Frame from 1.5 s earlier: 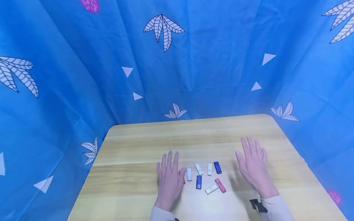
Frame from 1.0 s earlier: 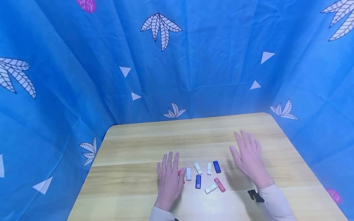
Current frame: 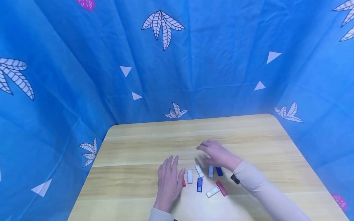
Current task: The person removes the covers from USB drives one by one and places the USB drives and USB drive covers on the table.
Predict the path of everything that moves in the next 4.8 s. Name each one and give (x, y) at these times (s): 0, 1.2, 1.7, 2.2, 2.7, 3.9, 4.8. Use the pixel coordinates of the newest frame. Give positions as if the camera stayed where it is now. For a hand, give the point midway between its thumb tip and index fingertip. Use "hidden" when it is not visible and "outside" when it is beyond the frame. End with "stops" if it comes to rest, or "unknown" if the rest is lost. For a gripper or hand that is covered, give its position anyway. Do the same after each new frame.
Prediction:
white USB drive: (199, 171) (199, 164) (199, 151) (199, 152) (201, 156) (203, 166) (237, 139)
small white USB cap: hidden hidden hidden hidden (195, 158) (197, 168) (164, 164)
left hand: (178, 163) (179, 165) (188, 161) (197, 158) (197, 159) (199, 171) (167, 167)
right hand: (198, 155) (196, 166) (195, 152) (194, 155) (198, 157) (202, 169) (236, 143)

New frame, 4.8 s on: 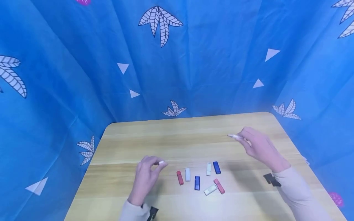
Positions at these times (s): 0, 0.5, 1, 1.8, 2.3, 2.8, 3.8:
white USB drive: (236, 137) (235, 130) (227, 137) (226, 143) stops
small white USB cap: (161, 162) hidden hidden (168, 160) (171, 152) (180, 146) hidden
left hand: (164, 165) (171, 159) (173, 163) (168, 160) (170, 153) (179, 145) (164, 140)
right hand: (234, 141) (233, 131) (226, 141) (228, 149) (232, 142) (234, 140) (230, 144)

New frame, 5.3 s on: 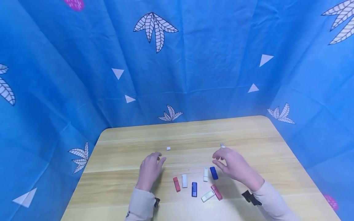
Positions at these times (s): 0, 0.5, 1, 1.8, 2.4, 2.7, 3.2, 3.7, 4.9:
white USB drive: (208, 196) (208, 196) (208, 196) (203, 164) (201, 158) (200, 159) (200, 164) (206, 162) (219, 135)
small white USB cap: hidden hidden hidden hidden (196, 157) (195, 158) (196, 165) (193, 168) (177, 154)
left hand: (161, 157) (161, 167) (162, 172) (169, 164) (194, 157) (198, 160) (198, 167) (193, 169) (176, 151)
right hand: (211, 162) (204, 186) (205, 198) (202, 166) (198, 159) (197, 160) (197, 167) (207, 165) (219, 136)

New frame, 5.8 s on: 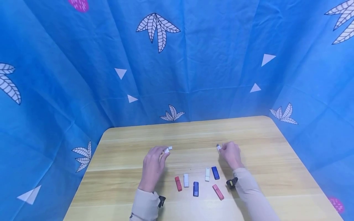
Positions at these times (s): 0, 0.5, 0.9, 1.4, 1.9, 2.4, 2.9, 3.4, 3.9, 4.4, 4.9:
white USB drive: (207, 174) (207, 174) (207, 174) (207, 174) (207, 174) (207, 174) (207, 174) (207, 174) (207, 174) (207, 172) (206, 161)
small white USB cap: (166, 151) (166, 150) (166, 149) (173, 144) (175, 147) (175, 148) stops
left hand: (166, 151) (165, 151) (166, 150) (171, 145) (174, 149) (173, 149) (172, 151) (161, 150) (151, 161) (149, 166) (157, 160)
right hand: (219, 152) (221, 154) (221, 152) (226, 143) (226, 143) (228, 144) (219, 147) (206, 156) (201, 171) (201, 174) (201, 161)

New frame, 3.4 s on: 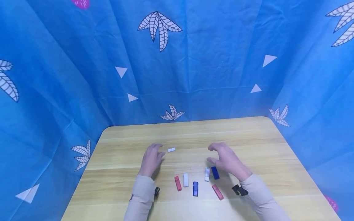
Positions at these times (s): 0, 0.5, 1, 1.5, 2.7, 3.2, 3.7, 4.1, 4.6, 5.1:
white USB drive: (207, 174) (207, 174) (207, 172) (206, 160) (199, 157) (197, 160) (199, 164) (201, 169) (202, 171) (232, 141)
small white USB cap: hidden hidden hidden hidden hidden hidden (193, 164) (196, 170) (196, 171) (162, 166)
left hand: (161, 149) (151, 160) (150, 166) (157, 160) (198, 160) (195, 163) (196, 166) (197, 172) (197, 175) (165, 167)
right hand: (206, 155) (201, 171) (201, 174) (201, 161) (194, 159) (193, 162) (196, 165) (199, 172) (200, 174) (228, 146)

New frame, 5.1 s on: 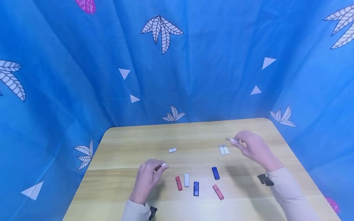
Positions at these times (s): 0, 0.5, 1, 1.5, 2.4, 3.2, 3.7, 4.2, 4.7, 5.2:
white USB drive: (232, 141) (220, 137) (218, 145) (217, 150) stops
small white USB cap: (164, 165) (168, 163) (171, 161) (175, 159) (176, 145) (180, 148) (179, 148) stops
left hand: (166, 166) (170, 165) (171, 160) (174, 162) (175, 147) (178, 149) (176, 150) (175, 151) (174, 149) (156, 158)
right hand: (229, 146) (218, 142) (217, 151) (218, 158) (221, 147) (215, 152) (215, 152) (210, 151) (198, 154) (184, 165)

